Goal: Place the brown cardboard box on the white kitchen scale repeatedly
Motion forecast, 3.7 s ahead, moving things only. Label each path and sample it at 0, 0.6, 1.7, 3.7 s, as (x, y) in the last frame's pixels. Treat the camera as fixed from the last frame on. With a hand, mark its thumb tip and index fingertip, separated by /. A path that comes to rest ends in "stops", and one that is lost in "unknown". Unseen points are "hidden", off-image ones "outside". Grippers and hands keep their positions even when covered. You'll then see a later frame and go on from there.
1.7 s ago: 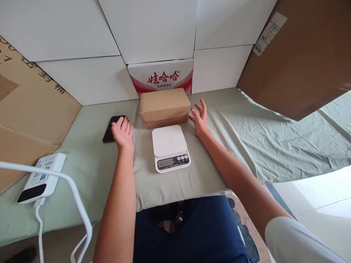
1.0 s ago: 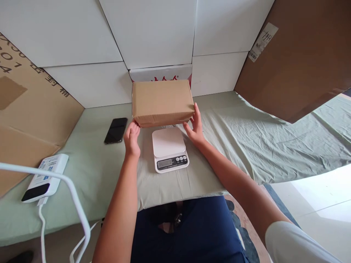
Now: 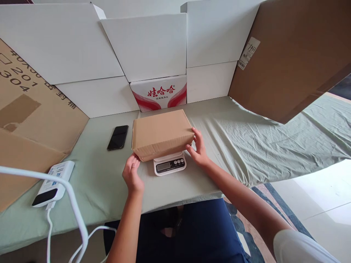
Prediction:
left hand: (134, 161)/(135, 152) (128, 161)/(131, 150) (124, 132)/(136, 131) (120, 129)/(135, 132)
right hand: (187, 145)/(189, 128) (198, 135)/(205, 120) (189, 121)/(188, 121) (187, 121)/(189, 126)

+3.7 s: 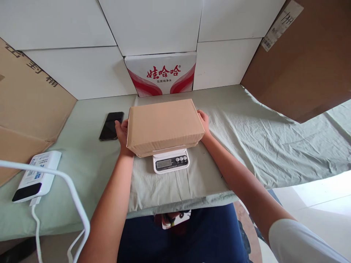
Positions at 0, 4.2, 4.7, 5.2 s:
brown cardboard box: (165, 127) (165, 127) (161, 99) (161, 106)
left hand: (113, 117)/(131, 122) (109, 126)/(124, 124) (124, 120)/(132, 114) (130, 115)/(137, 113)
right hand: (193, 113)/(195, 118) (201, 112)/(202, 120) (186, 116)/(188, 96) (180, 114)/(182, 99)

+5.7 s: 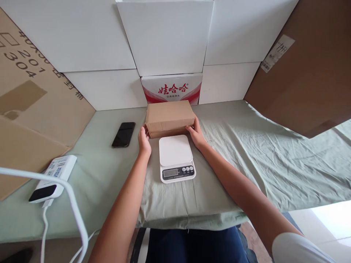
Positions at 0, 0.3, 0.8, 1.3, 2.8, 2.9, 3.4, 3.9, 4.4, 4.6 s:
brown cardboard box: (170, 118) (170, 118) (169, 119) (169, 118) (172, 137) stops
left hand: (140, 126)/(147, 124) (139, 125)/(147, 123) (139, 124)/(146, 124) (141, 125)/(146, 124) (135, 161)/(144, 150) (135, 162)/(144, 150) (134, 165)/(143, 152) (130, 165)/(142, 150) (133, 161)/(145, 151) (134, 161)/(146, 151)
right hand: (186, 127)/(189, 113) (186, 127)/(189, 113) (186, 128)/(189, 113) (184, 130)/(189, 113) (199, 153)/(203, 130) (199, 152)/(204, 130) (202, 152)/(204, 130) (206, 149)/(207, 128) (210, 146)/(205, 128) (208, 148)/(204, 129)

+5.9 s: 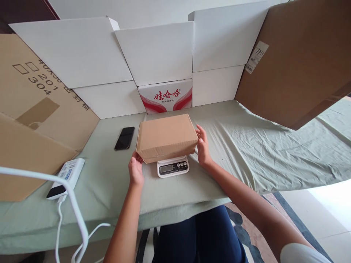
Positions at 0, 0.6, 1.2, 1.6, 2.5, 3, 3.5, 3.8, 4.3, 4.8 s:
brown cardboard box: (167, 137) (168, 137) (167, 137) (167, 137) (167, 137) (167, 137) (166, 118) stops
left hand: (131, 158)/(142, 150) (132, 155)/(143, 147) (132, 155)/(143, 147) (132, 155)/(143, 147) (133, 156)/(143, 148) (133, 159)/(139, 148) (139, 128)/(146, 126) stops
right hand: (200, 139)/(196, 127) (201, 138)/(194, 128) (201, 137)/(193, 128) (201, 137)/(192, 129) (201, 137)/(192, 131) (199, 139)/(192, 132) (185, 122)/(188, 109) (184, 123)/(186, 114) stops

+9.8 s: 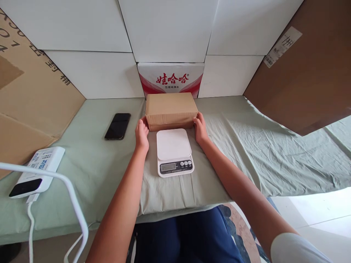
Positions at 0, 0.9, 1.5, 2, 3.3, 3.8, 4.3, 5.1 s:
brown cardboard box: (171, 111) (171, 111) (171, 111) (171, 111) (171, 111) (172, 111) (173, 105) (177, 132)
left hand: (139, 119)/(148, 115) (140, 118)/(147, 116) (142, 118)/(147, 116) (142, 118)/(147, 117) (143, 118)/(147, 117) (143, 118)/(147, 117) (141, 121)/(145, 113) (140, 156)/(144, 140)
right hand: (193, 118)/(192, 113) (193, 119)/(192, 113) (193, 119)/(192, 113) (193, 119)/(192, 113) (192, 119)/(191, 114) (192, 119)/(191, 113) (194, 121)/(197, 109) (202, 148)/(205, 130)

